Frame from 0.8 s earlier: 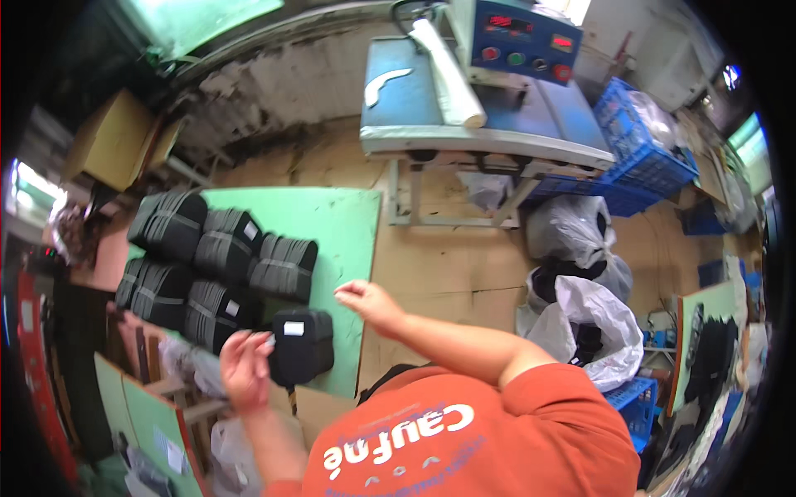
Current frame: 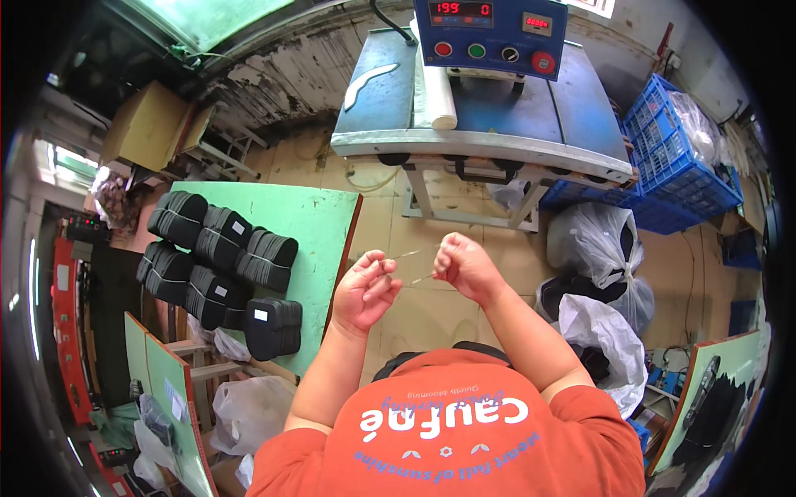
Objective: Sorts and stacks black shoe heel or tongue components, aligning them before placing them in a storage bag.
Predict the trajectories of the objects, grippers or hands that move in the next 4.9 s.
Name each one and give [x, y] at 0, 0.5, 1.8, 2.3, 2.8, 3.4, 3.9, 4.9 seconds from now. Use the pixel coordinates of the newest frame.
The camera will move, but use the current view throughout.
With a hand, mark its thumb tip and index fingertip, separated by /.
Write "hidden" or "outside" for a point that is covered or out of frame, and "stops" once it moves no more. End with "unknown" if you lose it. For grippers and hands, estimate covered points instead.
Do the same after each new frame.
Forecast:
stack of black labeled shoe pieces: hidden hidden [488, 323] [472, 359] [426, 284] [451, 302] [431, 317] [424, 295]
red sliding heat press tray: [479, 170] [476, 167] [473, 251] stops
left hand: [372, 266]/[378, 255] [378, 337]/[399, 311] [511, 265]/[492, 255] [488, 334]/[512, 315] [418, 213]/[422, 213] [379, 229]/[377, 221] [387, 321]/[394, 296] [394, 259]/[431, 246]
right hand: [445, 243]/[443, 244] [523, 179]/[495, 175] [498, 352]/[497, 343] [469, 382]/[477, 359] [430, 305]/[448, 284] [462, 324]/[457, 292] [455, 351]/[447, 312] [427, 332]/[441, 272]

